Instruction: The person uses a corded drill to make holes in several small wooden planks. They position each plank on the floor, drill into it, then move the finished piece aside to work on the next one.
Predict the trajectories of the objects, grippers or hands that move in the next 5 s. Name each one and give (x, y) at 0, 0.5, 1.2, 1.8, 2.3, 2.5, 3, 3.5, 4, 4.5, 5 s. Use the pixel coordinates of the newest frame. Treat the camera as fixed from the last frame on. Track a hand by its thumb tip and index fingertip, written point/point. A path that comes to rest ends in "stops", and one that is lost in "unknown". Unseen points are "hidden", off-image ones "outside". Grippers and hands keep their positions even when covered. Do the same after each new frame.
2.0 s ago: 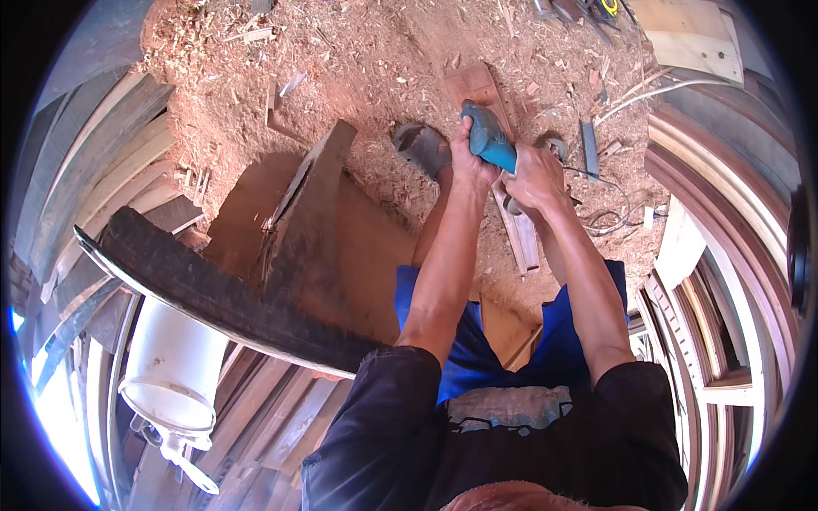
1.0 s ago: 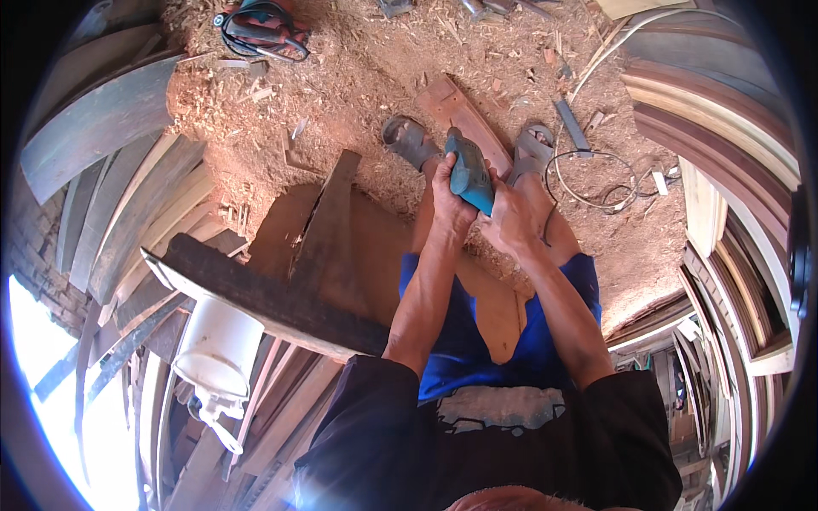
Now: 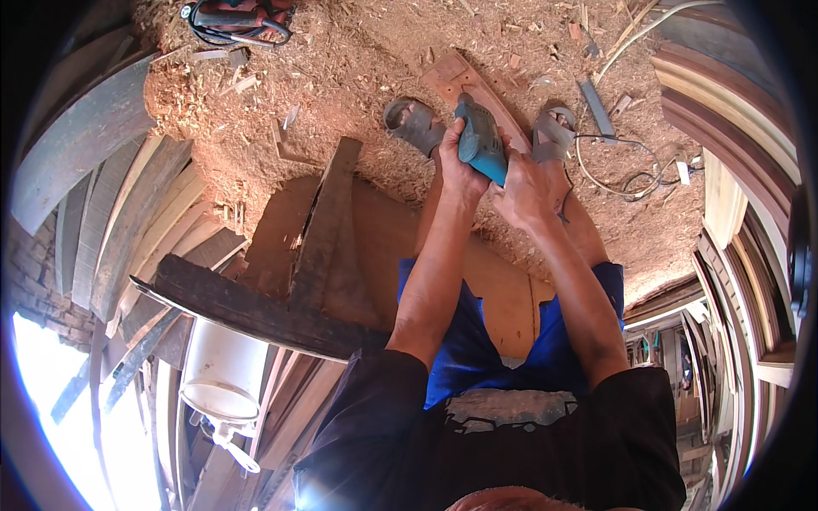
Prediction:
left hand: (459, 122)/(482, 114) (458, 121)/(479, 111) (458, 120)/(479, 111) (457, 117)/(480, 110) (458, 110)/(484, 110) (465, 106)/(491, 108) (460, 106)/(484, 109) (463, 105)/(487, 107) (460, 110)/(484, 105) (457, 103)/(482, 104) (458, 101)/(483, 102)
right hand: (496, 188)/(511, 161) (496, 185)/(509, 160) (498, 184)/(512, 159) (496, 186)/(510, 161) (497, 183)/(512, 162) (502, 175)/(518, 160) (498, 175)/(511, 154) (499, 173)/(515, 155) (508, 174)/(519, 144) (500, 170)/(517, 152) (496, 166)/(512, 139)

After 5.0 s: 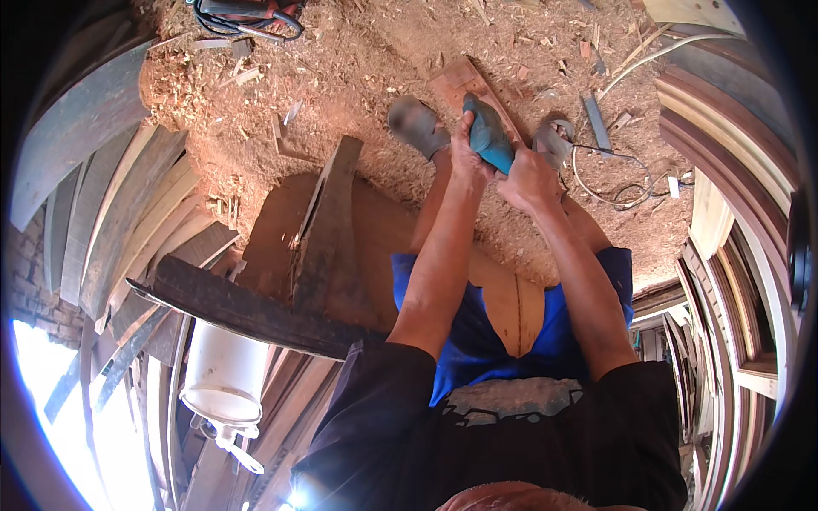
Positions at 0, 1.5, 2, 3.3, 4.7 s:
teal corded drill: (488, 135) (483, 124) (499, 175) (414, 384) (433, 267)
reddish-brown wooden plank: (510, 128) (510, 128) (510, 128) (510, 128) (493, 150)
left hand: (466, 111)/(490, 112) (459, 105)/(479, 100) (472, 158)/(498, 147) (375, 395)/(399, 340) (415, 279)/(424, 231)
right hand: (499, 177)/(515, 151) (496, 165)/(512, 146) (517, 223)/(528, 182) (575, 236)/(587, 201) (453, 112)/(471, 80)

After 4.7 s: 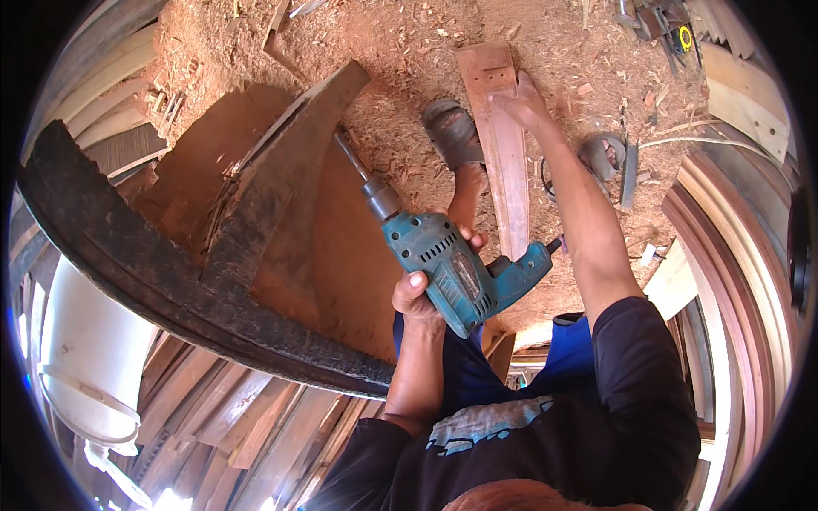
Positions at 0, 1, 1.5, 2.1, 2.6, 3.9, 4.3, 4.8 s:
teal corded drill: (445, 266) (428, 262) (429, 262) (436, 275) (434, 400) outside outside hidden
reddish-brown wooden plank: (504, 153) (505, 149) (531, 142) (535, 163) (632, 339) hidden hidden hidden
left hand: (419, 276)/(440, 210) (405, 272)/(428, 208) (404, 274)/(428, 208) (410, 282)/(436, 218) (404, 405)/(456, 354) outside/(431, 492) outside unknown
right hand: (489, 93)/(519, 72) (475, 87)/(536, 66) (528, 72)/(570, 65) (519, 110)/(587, 90) (634, 369)/(739, 330) unknown

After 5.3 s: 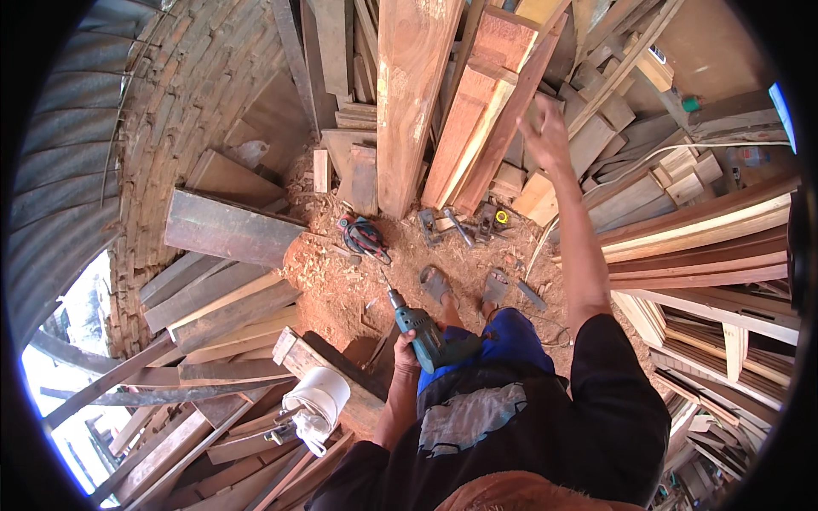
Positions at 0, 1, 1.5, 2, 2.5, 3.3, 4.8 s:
teal corded drill: (422, 336) (410, 349) (446, 391) (437, 414) (437, 431) (445, 404) (439, 341)
reddish wooden plank with pale edge: (468, 134) (459, 165) (426, 197) (409, 299) (455, 371) (411, 328) (394, 310)
left hand: (411, 332)/(427, 317) (400, 345)/(414, 328) (433, 395)/(445, 371) (426, 418)/(436, 395) (426, 434)/(433, 413) (436, 408)/(441, 389) (428, 336)/(434, 329)
right hand: (519, 119)/(538, 99) (474, 177)/(497, 143) (432, 230)/(432, 211) (414, 367)/(405, 340) (462, 396)/(444, 380) (381, 310)/(385, 298) (461, 350)/(452, 332)

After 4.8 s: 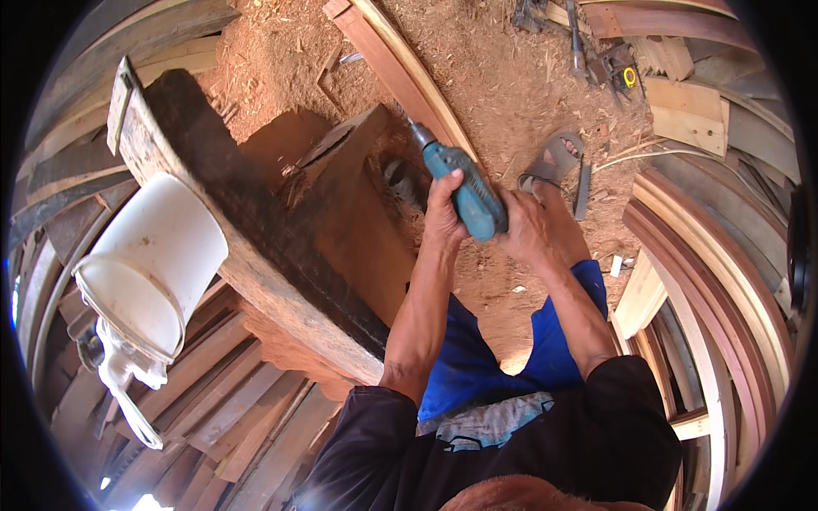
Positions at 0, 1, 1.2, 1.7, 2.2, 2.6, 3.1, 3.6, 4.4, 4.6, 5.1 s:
teal corded drill: (465, 189) (636, 137) (633, 127) (626, 131) (620, 126) (624, 130) (615, 130) (612, 127) (651, 255) (612, 250) (524, 247)
reddish wooden plank with pale edge: (406, 79) (442, 133) (472, 145) (489, 158) (474, 167) (489, 165) (478, 147) (483, 174) (485, 158) stops
left hand: (457, 171)/(468, 159) (440, 98)/(389, 95) (492, 146)/(443, 137) (503, 136)/(455, 118) (478, 151)/(438, 145) (499, 146)/(466, 140) (486, 122)/(451, 114) (493, 153)/(459, 147) (651, 211)/(636, 200) (612, 205)/(607, 203) (515, 200)/(534, 207)
right hand: (494, 226)/(498, 185) (635, 163)/(628, 154) (632, 158)/(627, 145) (627, 161)/(624, 147) (622, 157)/(617, 145) (625, 161)/(623, 149) (618, 163)/(614, 149) (616, 159)/(612, 145) (669, 311)/(680, 263) (639, 306)/(647, 264) (557, 310)/(568, 267)

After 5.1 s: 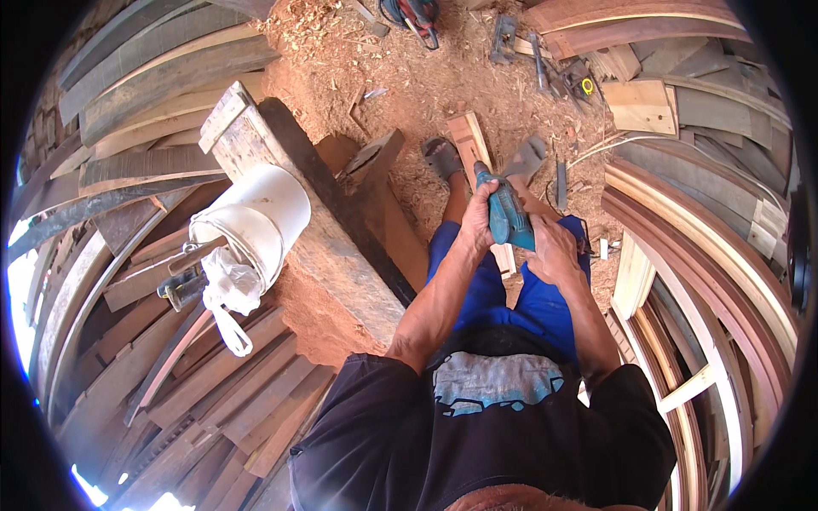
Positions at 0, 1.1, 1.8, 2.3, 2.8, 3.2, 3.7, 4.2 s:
teal corded drill: (504, 211) (472, 172) (473, 167) (474, 166) (474, 163) (480, 160) (480, 158) (477, 164)
left hand: (494, 182)/(509, 186) (460, 161)/(477, 161) (459, 154)/(476, 155) (461, 152)/(476, 154) (459, 149)/(478, 150) (463, 145)/(480, 147) (463, 143)/(480, 146) (460, 151)/(480, 152)
right hand: (531, 250)/(534, 219) (483, 193)/(487, 169) (484, 193)/(492, 169) (483, 187)/(490, 172) (484, 183)/(492, 167) (490, 180)/(496, 170) (491, 181)/(497, 170) (491, 189)/(495, 159)

